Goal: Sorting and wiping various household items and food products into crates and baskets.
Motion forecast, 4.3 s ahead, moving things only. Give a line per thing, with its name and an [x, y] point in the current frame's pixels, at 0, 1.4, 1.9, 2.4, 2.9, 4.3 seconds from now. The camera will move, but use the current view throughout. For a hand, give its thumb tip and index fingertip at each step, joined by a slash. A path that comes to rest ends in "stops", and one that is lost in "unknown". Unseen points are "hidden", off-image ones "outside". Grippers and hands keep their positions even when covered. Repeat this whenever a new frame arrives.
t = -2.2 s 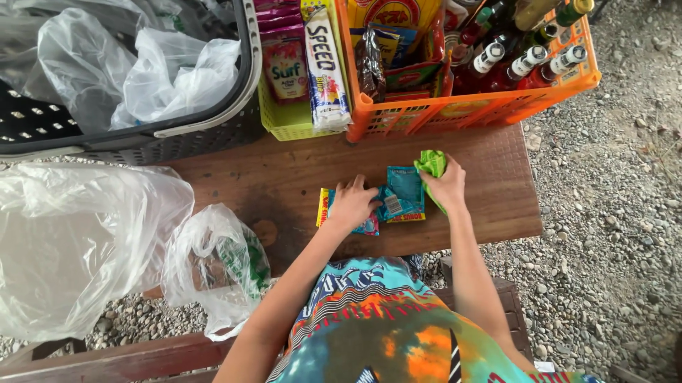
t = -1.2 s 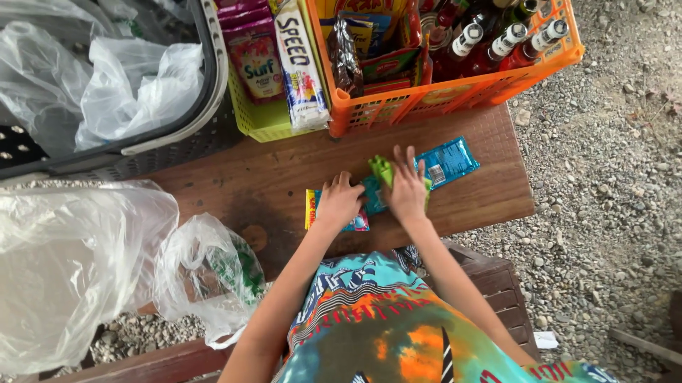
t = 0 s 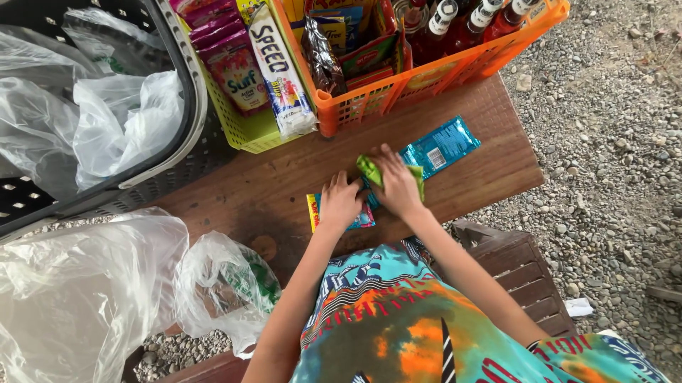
green striped cloth: [388, 174] [383, 174] [452, 133] [373, 183] [405, 162] [487, 203]
strip of blue Downy sachets: [396, 176] [391, 177] [388, 179] [394, 173] [390, 175] [420, 178]
left hand: [365, 193]/[360, 185] [363, 195]/[361, 187] [367, 193]/[360, 190] [357, 199]/[352, 185] [364, 192]/[358, 188] [448, 149]/[435, 137]
right hand: [370, 177]/[370, 153] [368, 178]/[363, 152] [434, 130]/[433, 109] [355, 186]/[356, 163] [389, 157]/[384, 139] [525, 186]/[497, 178]

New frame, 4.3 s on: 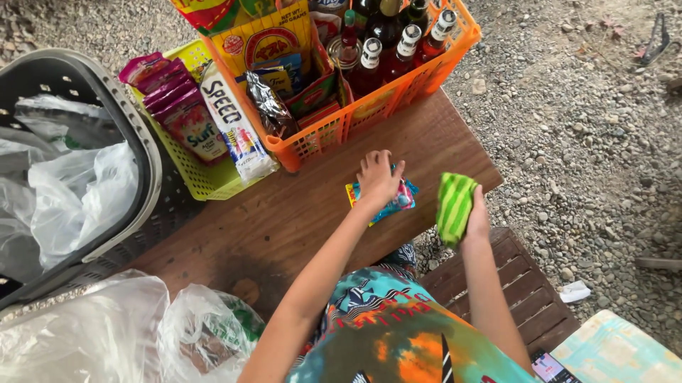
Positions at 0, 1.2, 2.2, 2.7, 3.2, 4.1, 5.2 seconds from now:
green striped cloth: [455, 206] [428, 179] stops
strip of blue Downy sachets: [384, 197] [385, 200] [340, 221] [339, 219] [329, 226] [262, 255] [248, 332]
small yellow-green plastic basket: [205, 123] [205, 123] [205, 123] [205, 123] [205, 123] [205, 123] [258, 224]
left hand: [403, 166]/[389, 156] [381, 216]/[382, 213] [322, 243]/[314, 217] [331, 240]/[315, 209] [321, 247]/[303, 214] [257, 260]/[258, 244] [243, 347]/[240, 329]
right hand: [481, 186]/[456, 183] [391, 192]/[407, 173] [350, 230]/[355, 193] [342, 237]/[346, 184] [337, 246]/[337, 195] [280, 248]/[279, 235] [302, 299]/[303, 296]

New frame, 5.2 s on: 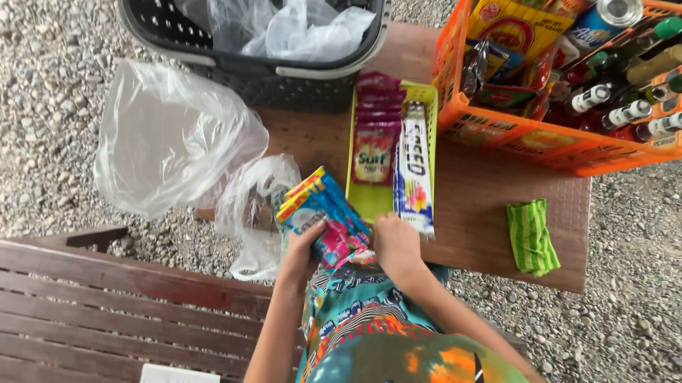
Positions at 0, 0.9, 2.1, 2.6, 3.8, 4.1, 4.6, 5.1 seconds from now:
strip of blue Downy sachets: [323, 219] [379, 196] [357, 216] [359, 216] [369, 217] stops
small yellow-green plastic basket: [391, 154] [384, 171] stops
bunch of magenta Surf sachets: [376, 128] [376, 128] [376, 128] [365, 140] [363, 139] [362, 133] [360, 124] [364, 128]
left hand: [321, 223]/[323, 212] [382, 207]/[378, 175] [362, 208]/[362, 195] [364, 147]/[368, 141] [360, 186]/[362, 176] [360, 188]/[357, 179] [362, 185]/[363, 180] [364, 187]/[365, 179]
right hand: [380, 232]/[382, 230] [382, 226]/[393, 183] [369, 237]/[370, 216] [376, 229]/[371, 216] [373, 148]/[376, 138] [376, 156]/[373, 157] [374, 162]/[374, 163] [377, 137]/[376, 121]

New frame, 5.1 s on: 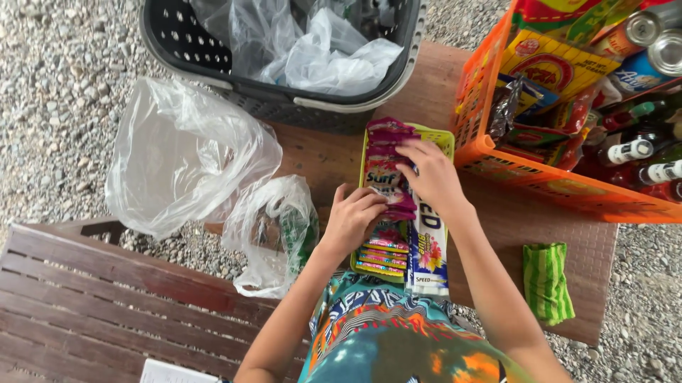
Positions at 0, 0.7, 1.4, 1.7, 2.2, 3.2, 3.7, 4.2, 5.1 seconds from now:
left hand: [382, 217]/[383, 209] [380, 197]/[385, 193] [384, 215]/[385, 201] [382, 212]/[381, 201] [390, 211]/[381, 203] [375, 152]/[387, 141] [378, 151]/[382, 136] [378, 147]/[370, 130] [377, 146]/[378, 138]
right hand: [400, 166]/[399, 150] [397, 160]/[398, 154] [394, 185]/[400, 176] [392, 143]/[400, 128] [402, 139]/[401, 136] [413, 137]/[416, 133] [414, 158]/[416, 139] [423, 153]/[432, 139] [409, 141]/[408, 136]

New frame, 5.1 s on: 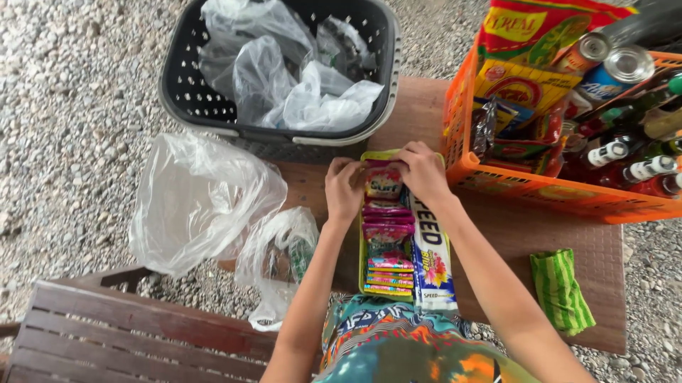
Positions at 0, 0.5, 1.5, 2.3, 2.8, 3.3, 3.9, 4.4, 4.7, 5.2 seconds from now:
strip of blue Downy sachets: [389, 274] [389, 274] [389, 274] [380, 265] [396, 264] [405, 176] stops
small yellow-green plastic basket: [404, 226] [404, 226] [404, 226] [404, 226] [404, 226] [400, 225] [402, 167] [403, 145] [408, 142] [406, 137]
bunch of magenta Surf sachets: [386, 202] [384, 200] [386, 209] [392, 202] [416, 193] [422, 100] stops
left hand: [365, 171]/[365, 164] [382, 208]/[388, 199] [379, 187]/[375, 192] [374, 237]/[373, 232] [375, 216]/[374, 195] [364, 267]/[354, 247] [359, 197]/[360, 190] [368, 198]/[346, 191] [375, 188]/[349, 178] [381, 187]/[352, 184]
right hand: [395, 164]/[394, 159] [400, 172]/[400, 160] [385, 216]/[387, 210] [385, 287]/[374, 256] [386, 276]/[384, 257] [447, 278]/[445, 269] [445, 229]/[440, 218] [431, 217]/[438, 208] [431, 210]/[437, 205] [434, 205]/[442, 199]

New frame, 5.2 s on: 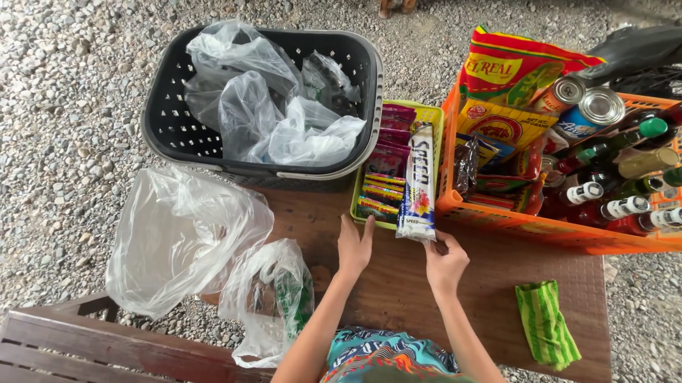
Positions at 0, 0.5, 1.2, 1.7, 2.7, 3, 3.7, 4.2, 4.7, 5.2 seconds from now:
strip of blue Downy sachets: [380, 198] [391, 197] [390, 197] [389, 191] [391, 184] stops
bunch of magenta Surf sachets: [391, 139] [396, 134] [398, 129] [398, 124] [404, 125] stops
white Speed detergent bar: [419, 182] [419, 182] [419, 182] [419, 182] [419, 182] [419, 182] [419, 182] [424, 172] [404, 207] [437, 262]
left hand: [372, 217]/[343, 210] [396, 200]/[401, 166] [411, 152]/[404, 122] [415, 132]/[406, 104] [400, 229]/[402, 217] [405, 237]/[400, 203] [421, 232]/[405, 199] [437, 206]/[409, 162] [388, 269]/[366, 204] [385, 320]/[397, 261]
right hand: [425, 236]/[433, 230] [428, 238]/[433, 224] [424, 240]/[426, 229] [427, 242]/[429, 229] [423, 240]/[441, 223] [425, 238]/[434, 225] [434, 234]/[439, 220] [520, 292]/[528, 283] [557, 288]/[569, 282] [520, 223]/[527, 207]

